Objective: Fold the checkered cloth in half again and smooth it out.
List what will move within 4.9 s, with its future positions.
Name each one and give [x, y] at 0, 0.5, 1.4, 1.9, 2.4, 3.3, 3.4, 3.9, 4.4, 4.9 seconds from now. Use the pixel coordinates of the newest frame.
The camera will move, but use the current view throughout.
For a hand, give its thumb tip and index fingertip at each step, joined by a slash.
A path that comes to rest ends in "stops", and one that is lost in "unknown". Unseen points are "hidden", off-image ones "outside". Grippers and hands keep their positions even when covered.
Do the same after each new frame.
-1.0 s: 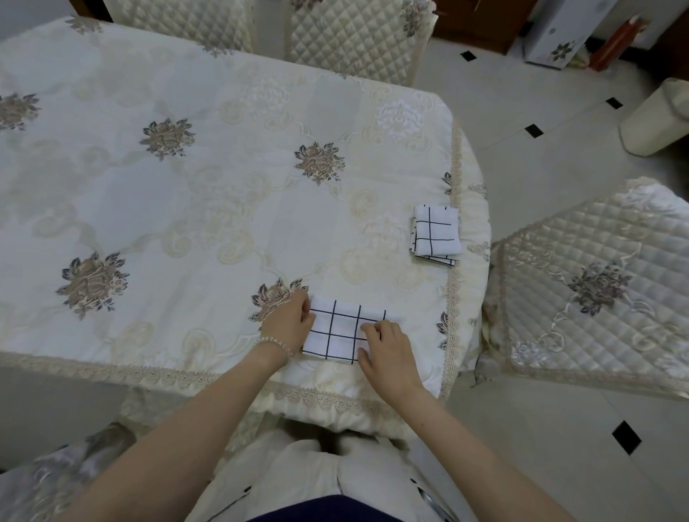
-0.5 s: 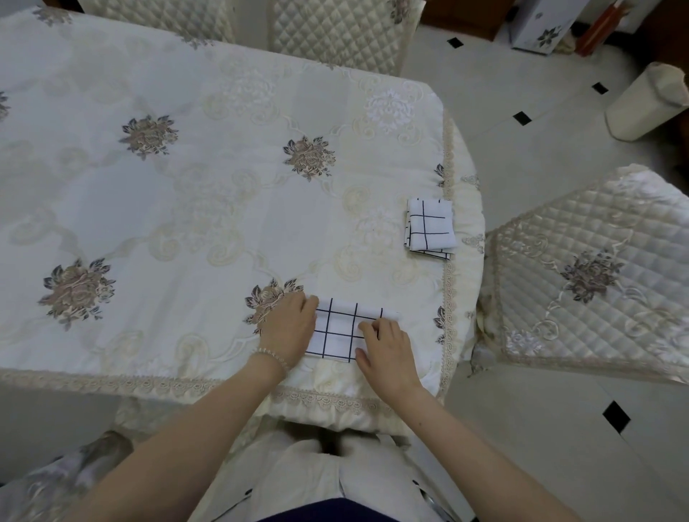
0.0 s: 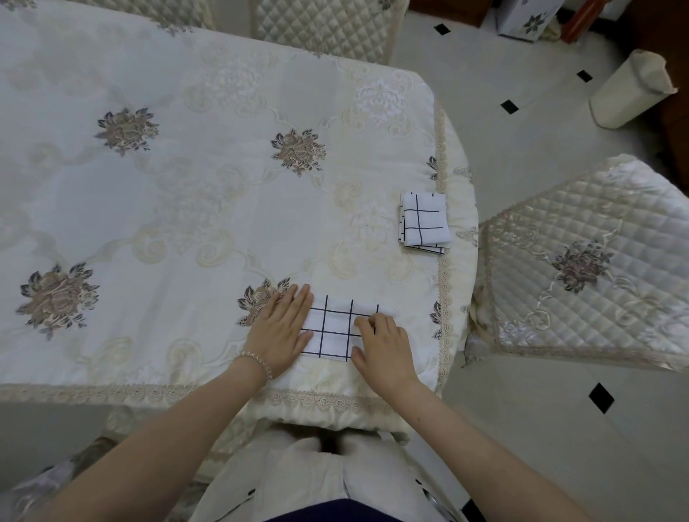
white checkered cloth: [340, 329] [337, 328] [351, 344] [351, 354] [333, 312] [333, 329] [335, 331] [337, 320] [335, 307] [333, 311]
left hand: [310, 324]/[302, 295] [309, 331]/[301, 300] [310, 319]/[310, 318] [313, 340]/[310, 341] [306, 344]/[293, 326] [297, 346]/[300, 326] [308, 338]/[305, 323] [307, 344]/[312, 334] [309, 307]/[301, 327] [310, 330]/[301, 335]
right hand: [358, 349]/[361, 330] [357, 326]/[347, 285] [404, 336]/[399, 295] [408, 336]/[408, 298] [373, 349]/[363, 308] [372, 349]/[355, 332] [367, 353]/[357, 334] [359, 350]/[350, 328] [351, 310]/[365, 311] [351, 302]/[365, 304]

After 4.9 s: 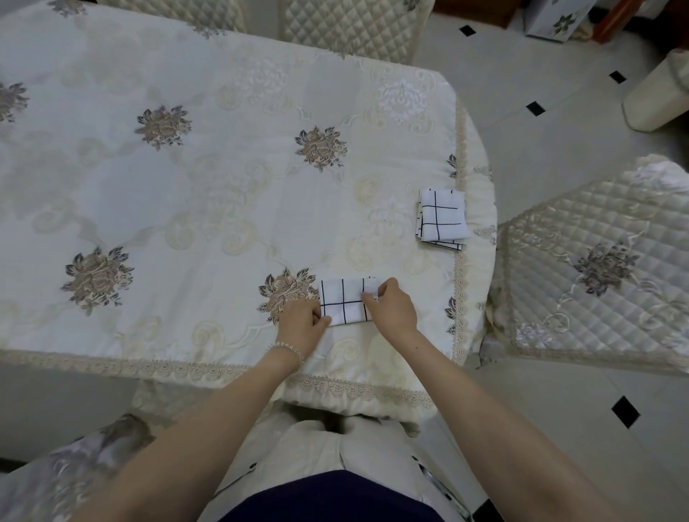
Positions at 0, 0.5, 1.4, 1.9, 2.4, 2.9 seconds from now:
white checkered cloth: [349, 301] [342, 301] [341, 303] [350, 325] [393, 271] [443, 211]
left hand: [326, 318]/[318, 322] [326, 321]/[325, 297] [328, 321]/[332, 297] [325, 314]/[322, 276] [377, 278]/[379, 279] [425, 215]/[426, 213]
right hand: [367, 293]/[380, 296] [349, 296]/[350, 274] [344, 305]/[348, 281] [364, 314]/[369, 315] [405, 267]/[406, 272] [459, 220]/[465, 216]

